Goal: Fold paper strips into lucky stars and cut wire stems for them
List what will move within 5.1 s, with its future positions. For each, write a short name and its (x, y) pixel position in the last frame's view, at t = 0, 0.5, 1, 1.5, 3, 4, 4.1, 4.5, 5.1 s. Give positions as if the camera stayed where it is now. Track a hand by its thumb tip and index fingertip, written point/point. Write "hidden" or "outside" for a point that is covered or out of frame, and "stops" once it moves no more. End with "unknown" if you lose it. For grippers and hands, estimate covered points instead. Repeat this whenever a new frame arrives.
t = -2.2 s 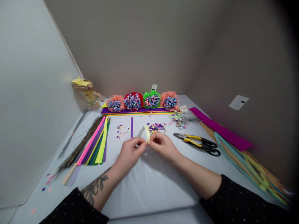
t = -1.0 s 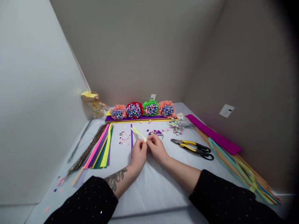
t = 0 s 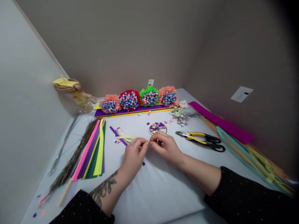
pale yellow paper strip: (135, 139) (144, 142) (147, 142) (147, 142) (140, 140) (139, 143) (139, 150) (156, 154) (151, 145)
left hand: (147, 143)/(148, 146) (145, 143)/(147, 141) (148, 144)/(149, 145) (147, 143)/(148, 147) (149, 144)/(147, 138) (149, 143)/(145, 136) (149, 142)/(146, 137) (148, 142)/(144, 140) (148, 143)/(153, 141)

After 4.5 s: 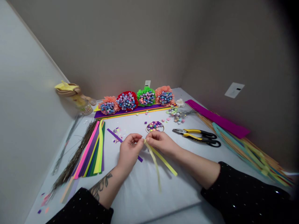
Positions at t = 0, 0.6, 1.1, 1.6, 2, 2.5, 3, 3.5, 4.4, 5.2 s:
pale yellow paper strip: (152, 151) (147, 142) (146, 141) (145, 140) (146, 139) (141, 134) (138, 136) (137, 138) (137, 143) (146, 141)
left hand: (144, 140)/(141, 138) (144, 141)/(149, 139) (144, 140)/(146, 138) (145, 141)/(145, 145) (145, 142)/(146, 146) (146, 141)/(145, 146) (144, 138)/(140, 144) (144, 140)/(141, 144) (145, 143)/(144, 144) (143, 140)/(144, 144)

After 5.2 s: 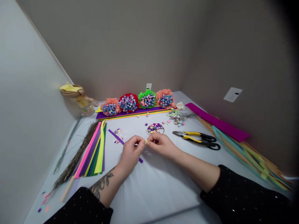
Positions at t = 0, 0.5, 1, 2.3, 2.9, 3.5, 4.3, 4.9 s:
pale yellow paper strip: (146, 142) (147, 142) (147, 141) (147, 140) (140, 138) stops
right hand: (147, 143)/(149, 145) (146, 143)/(151, 146) (148, 142)/(150, 144) (151, 141)/(151, 141) (150, 142)/(150, 143) (149, 143)/(146, 142) (149, 144)/(151, 148) (151, 143)/(155, 148)

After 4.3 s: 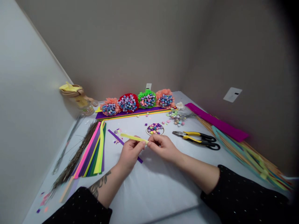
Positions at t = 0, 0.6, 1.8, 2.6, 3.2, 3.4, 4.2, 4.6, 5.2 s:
pale yellow paper strip: (138, 139) (140, 140) (156, 157) (148, 144) (149, 143) (148, 143) (147, 137) (145, 138) (145, 139)
left hand: (145, 142)/(144, 147) (145, 144)/(147, 147) (147, 144)/(146, 150) (146, 144)/(151, 140) (147, 143)/(148, 144) (146, 142)/(146, 146) (144, 145)/(145, 148) stops

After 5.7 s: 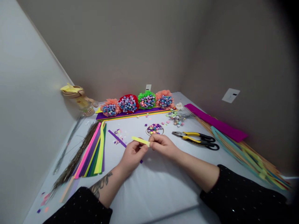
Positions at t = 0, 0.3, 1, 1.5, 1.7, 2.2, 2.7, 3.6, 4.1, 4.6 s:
pale yellow paper strip: (143, 141) (143, 147) (155, 157) (146, 145) (146, 143) (147, 145) (148, 143) (147, 142) (146, 141) (145, 140)
left hand: (148, 145)/(148, 148) (148, 149)/(148, 151) (150, 146)/(146, 155) (143, 142)/(142, 149) (144, 143)/(146, 140) (146, 145)/(150, 143) (147, 143)/(146, 145) (146, 143)/(146, 146) (147, 143)/(145, 149) (147, 142)/(145, 146)

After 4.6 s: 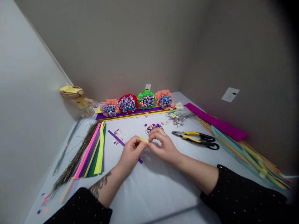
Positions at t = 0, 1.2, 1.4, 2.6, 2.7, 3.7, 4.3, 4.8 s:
pale yellow paper strip: (144, 141) (147, 144) (147, 144) (150, 149) (151, 149) (147, 143) (136, 136) (139, 137)
left hand: (146, 142)/(144, 146) (148, 145)/(147, 149) (150, 147)/(149, 149) (150, 146)/(147, 153) (149, 146)/(148, 153) (147, 144)/(146, 150) (134, 137)/(134, 140) (137, 138)/(137, 142)
right hand: (150, 144)/(150, 144) (150, 145)/(153, 149) (152, 146)/(155, 149) (151, 148)/(156, 150) (151, 149)/(156, 151) (148, 145)/(150, 148) (192, 111)/(189, 112) (212, 149)/(208, 140)

